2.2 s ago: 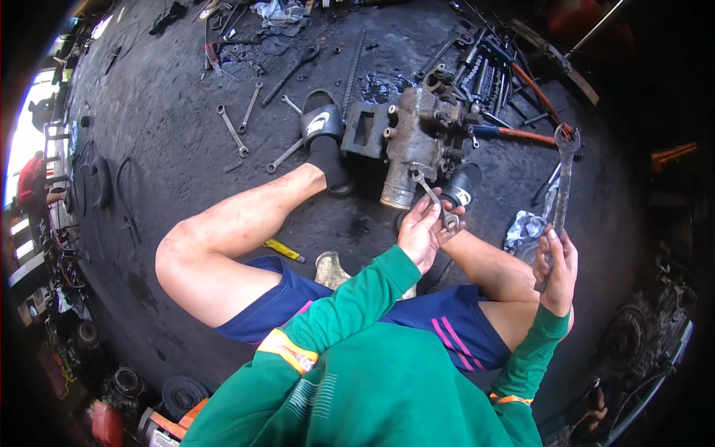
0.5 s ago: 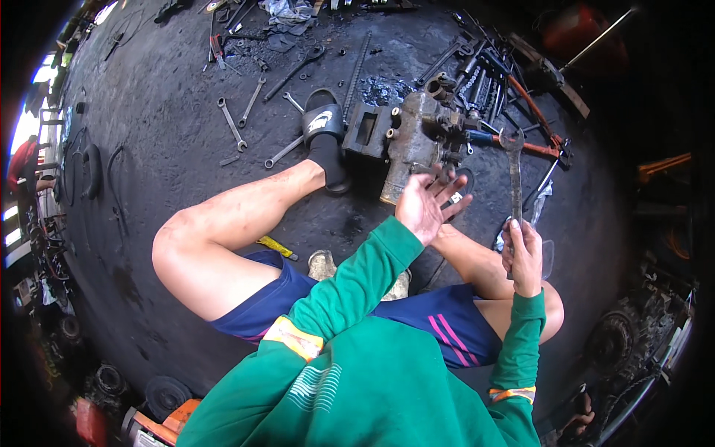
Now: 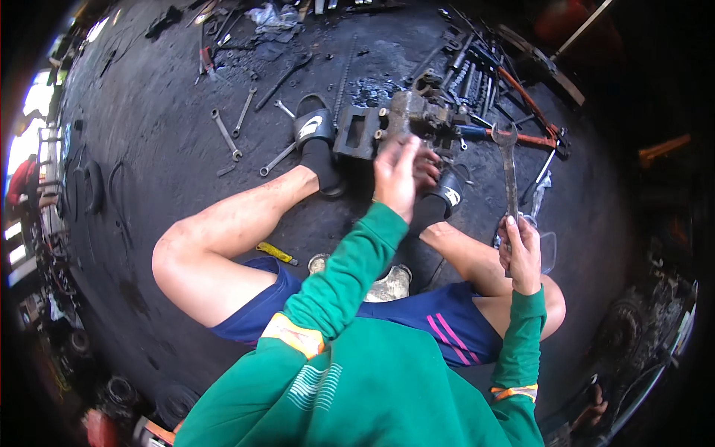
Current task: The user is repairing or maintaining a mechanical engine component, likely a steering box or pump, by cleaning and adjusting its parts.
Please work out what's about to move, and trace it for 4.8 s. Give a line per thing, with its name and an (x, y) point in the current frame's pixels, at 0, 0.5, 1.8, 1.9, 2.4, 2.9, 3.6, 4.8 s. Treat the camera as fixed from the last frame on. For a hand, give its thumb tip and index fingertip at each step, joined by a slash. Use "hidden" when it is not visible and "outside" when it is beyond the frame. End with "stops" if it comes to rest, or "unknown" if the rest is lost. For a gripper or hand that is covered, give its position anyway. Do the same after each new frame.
large open-end wrench: (512, 190) (557, 196) (496, 199) (470, 200) (454, 166) (430, 122) (427, 116) (399, 96)
small open-end wrench: hidden hidden (458, 237) (442, 236) (429, 200) (428, 162) (426, 163) (410, 136)
left hand: (410, 137)/(418, 137) (447, 203)/(447, 192) (438, 215)/(445, 227) (417, 200)/(429, 219) (402, 199)/(402, 193) (375, 168)/(375, 158) (376, 169)/(376, 160) (415, 145)/(413, 139)
right hand: (510, 214)/(503, 224) (547, 223)/(537, 226) (473, 241)/(484, 228) (456, 247)/(465, 240) (446, 207)/(451, 205) (446, 151)/(452, 143) (447, 151)/(454, 137) (414, 124)/(420, 108)

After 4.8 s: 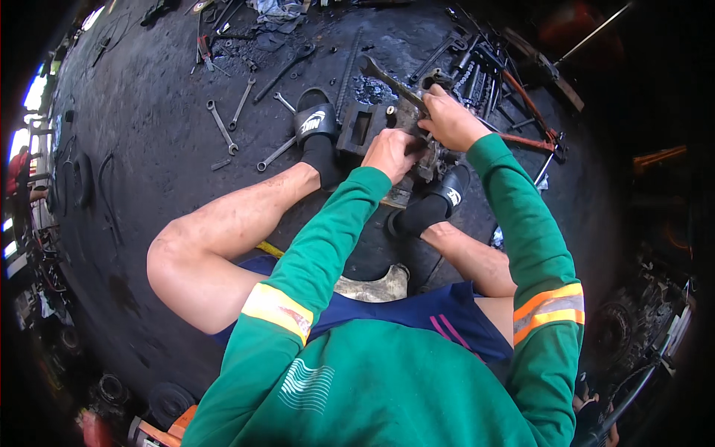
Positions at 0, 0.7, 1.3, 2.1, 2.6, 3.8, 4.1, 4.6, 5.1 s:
large open-end wrench: (408, 95) (480, 113) (501, 179) (492, 189) (460, 169) (487, 137) (496, 142) (481, 146) (465, 146)
small open-end wrench: (418, 136) (402, 127) (428, 155) (432, 146) (435, 151) (427, 139) (399, 128) (397, 131) (395, 186)
left hand: (422, 146)/(420, 140) (412, 142)/(401, 137) (425, 162)/(428, 151) (424, 155)/(422, 144) (426, 160)/(426, 150) (414, 143)/(412, 137) (407, 138)/(405, 126) (406, 141)/(401, 140) (402, 177)/(408, 166)
right hand: (422, 124)/(429, 108) (473, 154)/(481, 139) (483, 218)/(492, 200) (477, 220)/(484, 206) (460, 199)/(462, 198) (483, 161)/(473, 160) (495, 163)/(477, 155) (480, 170)/(461, 176) (467, 167)/(450, 176)

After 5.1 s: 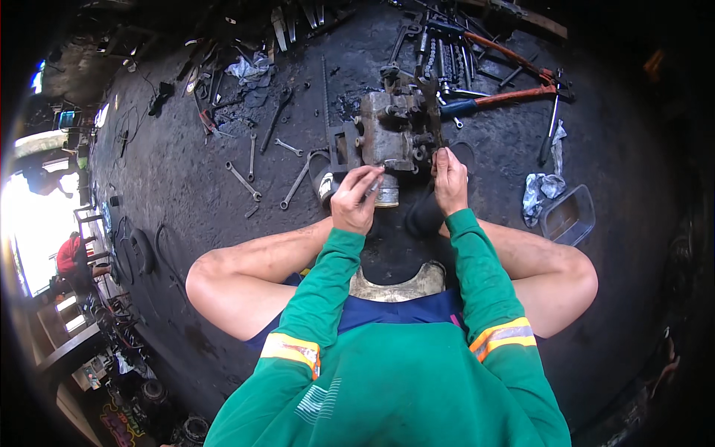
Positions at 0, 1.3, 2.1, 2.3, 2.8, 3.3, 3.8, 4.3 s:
large open-end wrench: (435, 125) (451, 156) (457, 161) (457, 162) (455, 159) (454, 159) (453, 152) (429, 135)
small open-end wrench: (372, 188) (411, 136) (422, 139) (419, 134) (411, 130) (412, 129) (404, 123) (401, 127)
left hand: (377, 177)/(377, 166) (404, 141)/(412, 137) (414, 143)/(422, 138) (413, 140)/(421, 136) (406, 136)/(414, 134) (408, 132)/(416, 133) (403, 132)/(410, 133) (403, 138)/(397, 127)
right hand: (442, 145)/(435, 160) (452, 180)/(441, 200) (458, 186)/(446, 204) (457, 187)/(446, 205) (454, 187)/(442, 203) (453, 185)/(443, 203) (453, 177)/(443, 193) (430, 159)/(430, 162)

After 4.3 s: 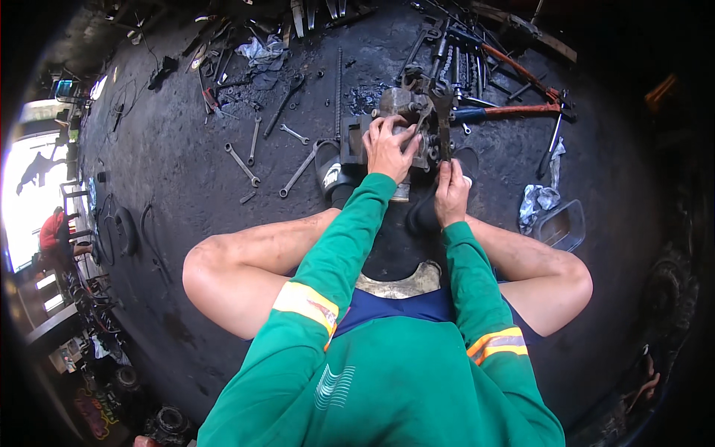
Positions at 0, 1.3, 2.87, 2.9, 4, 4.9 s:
large open-end wrench: (445, 136) (432, 131) (478, 122) (482, 121) (452, 147) (425, 145)
small open-end wrench: (419, 125) hidden (391, 136) (392, 142) (427, 172) (422, 174)
right hand: (444, 159)/(442, 162) (439, 157)/(444, 158) (469, 142)/(467, 152) (473, 144)/(468, 156) (438, 179)/(436, 185) (429, 172)/(428, 185)

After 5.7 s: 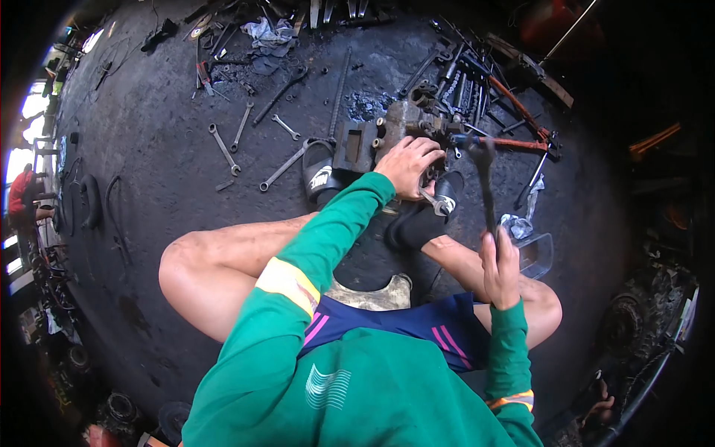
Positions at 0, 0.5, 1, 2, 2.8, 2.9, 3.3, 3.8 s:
large open-end wrench: (488, 201) (460, 277) (443, 263) (502, 197) (498, 212) stops
small open-end wrench: (430, 199) (429, 199) (427, 197) (425, 193) (459, 181) (483, 173) (497, 167) (508, 153)
metal steering box housing: (408, 141) (408, 141) (408, 141) (408, 141) (423, 149) (429, 157) (431, 196) (436, 180)
left hand: (430, 180)/(442, 152) (429, 181)/(445, 149) (420, 177)/(447, 148) (419, 178)/(439, 149) (449, 179)/(456, 147) (468, 175)/(460, 150) (478, 173)/(462, 164) (488, 155)/(474, 154)
right hand: (487, 234)/(485, 237) (457, 276)/(458, 270) (470, 259)/(472, 254) (503, 207)/(510, 208) (397, 190)/(395, 192) (416, 192)/(409, 200) (437, 163)/(415, 182) (509, 235)/(517, 221)

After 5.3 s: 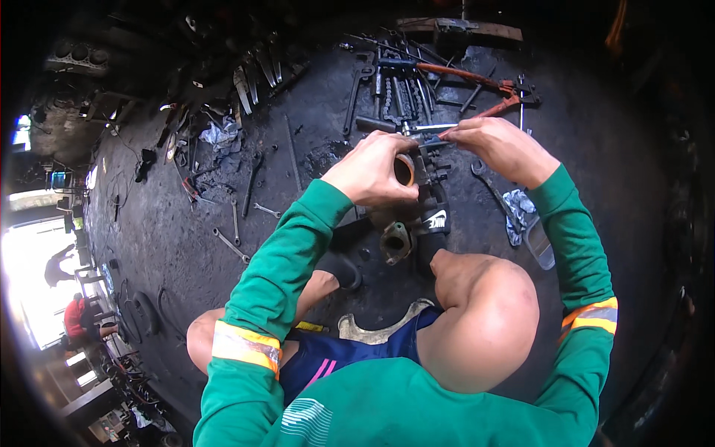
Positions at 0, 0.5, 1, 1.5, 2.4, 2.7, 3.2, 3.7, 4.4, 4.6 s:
large open-end wrench: (497, 196) (497, 196) (497, 196) (497, 196) hidden hidden (468, 174) (487, 185) (506, 173) (460, 174)
small open-end wrench: (430, 143) (435, 147) (433, 141) (453, 142) hidden hidden (461, 138) (452, 136) (465, 141) hidden
metal steering box housing: (397, 203) (398, 203) (396, 204) (405, 206) (413, 194) (423, 193) (401, 204) (396, 203) (403, 202) (406, 202)
left hand: (415, 186)/(413, 139) (411, 181)/(412, 134) (412, 182)/(409, 142) (455, 151)/(436, 136) (454, 146)/(452, 138) (451, 151)/(441, 141) (433, 144)/(426, 141) (436, 147)/(437, 141) (441, 148)/(432, 142) (440, 144)/(432, 137)
right hand: (464, 144)/(452, 134) (463, 150)/(452, 138) (460, 145)/(452, 134) (470, 145)/(465, 132) (470, 207)/(477, 197) (490, 218)/(495, 206) (471, 199)/(475, 184) (475, 199)/(480, 189) (483, 202)/(483, 198) (470, 195)/(472, 193)

